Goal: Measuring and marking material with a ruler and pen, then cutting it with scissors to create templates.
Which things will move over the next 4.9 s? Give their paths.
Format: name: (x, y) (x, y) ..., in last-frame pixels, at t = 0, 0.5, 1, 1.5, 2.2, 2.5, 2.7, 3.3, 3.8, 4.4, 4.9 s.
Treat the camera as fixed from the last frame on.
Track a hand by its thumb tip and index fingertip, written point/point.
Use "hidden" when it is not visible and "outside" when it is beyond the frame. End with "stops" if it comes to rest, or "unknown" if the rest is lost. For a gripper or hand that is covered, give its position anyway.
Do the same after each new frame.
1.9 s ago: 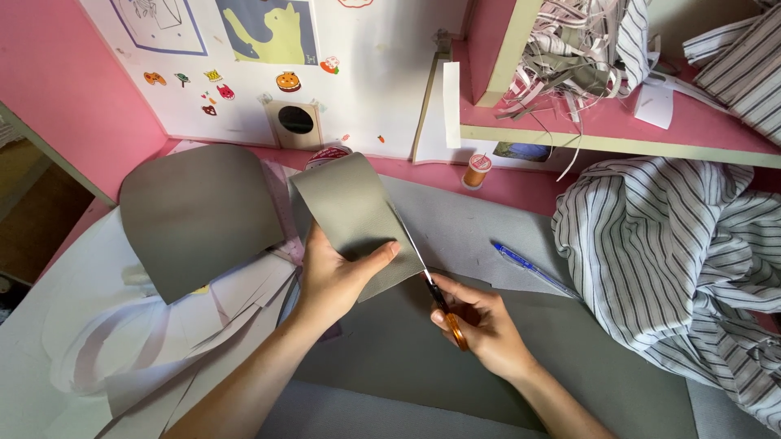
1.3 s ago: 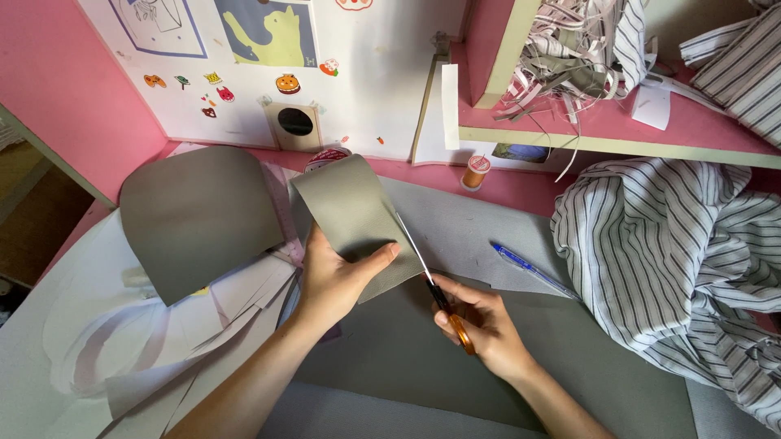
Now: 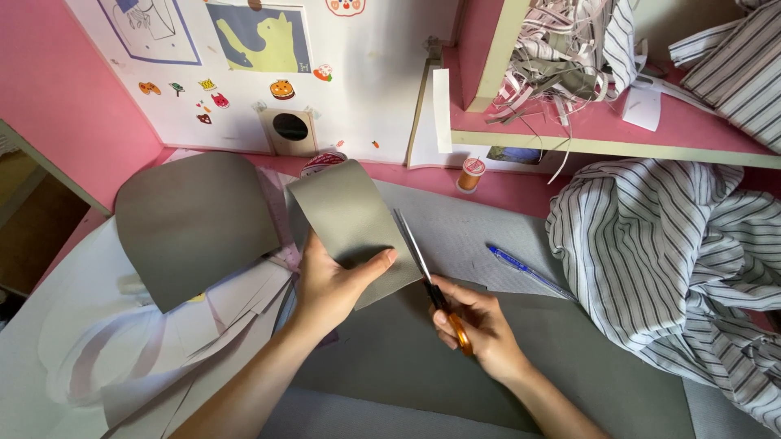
gray-green material strip: (349, 228) (361, 233) (360, 234) (360, 234) (359, 234) (368, 237) (390, 241) (341, 225) (348, 233) (364, 239) (358, 236)
orange-handled scissors: (433, 289) (435, 292) (435, 293) (435, 294) (436, 303) (463, 270) (453, 280) (444, 283) (427, 290) (431, 294) (429, 303)
left hand: (392, 254)/(360, 217) (403, 265)/(374, 226) (403, 265)/(373, 225) (404, 264)/(376, 227) (402, 263)/(374, 226) (413, 275)/(385, 234) (431, 291)/(409, 252) (373, 231)/(360, 223) (383, 244)/(350, 211) (394, 260)/(361, 214) (391, 248)/(308, 188)
right hand: (437, 317)/(427, 277) (434, 317)/(426, 276) (435, 319)/(427, 278) (436, 316)/(429, 279) (431, 318)/(426, 278) (459, 296)/(442, 261) (437, 309)/(444, 269) (435, 305)/(431, 273) (423, 319)/(421, 283) (429, 322)/(425, 282) (427, 326)/(416, 285)

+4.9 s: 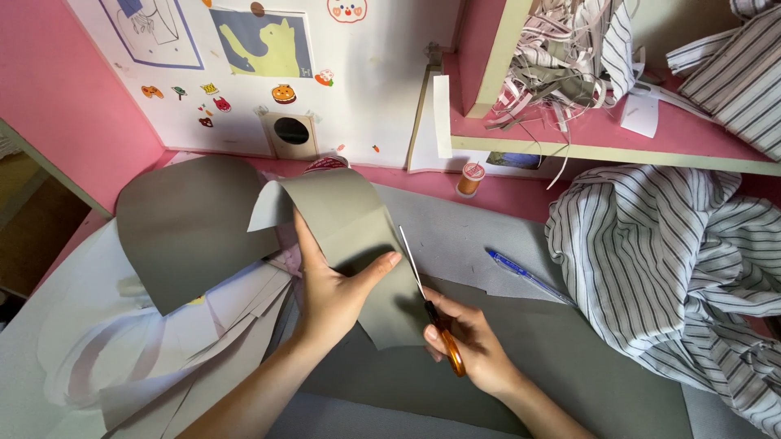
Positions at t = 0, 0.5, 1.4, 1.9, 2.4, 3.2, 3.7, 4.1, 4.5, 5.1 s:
gray-green material strip: (359, 240) (361, 244) (359, 244) (360, 247) (360, 247) (360, 244) (364, 249) (381, 276) (374, 273) (365, 254)
left hand: (392, 253)/(310, 192) (393, 253)/(323, 199) (391, 253)/(321, 195) (393, 256)/(326, 197) (394, 255)/(324, 196) (392, 253)/(322, 199) (393, 256)/(329, 197) (397, 261)/(389, 251) (377, 239)/(366, 227) (384, 250)/(369, 232)
right hand: (427, 331)/(417, 290) (416, 331)/(410, 289) (419, 330)/(409, 289) (418, 329)/(412, 290) (416, 328)/(410, 289) (415, 328)/(411, 290) (429, 315)/(424, 279) (418, 330)/(419, 292) stops

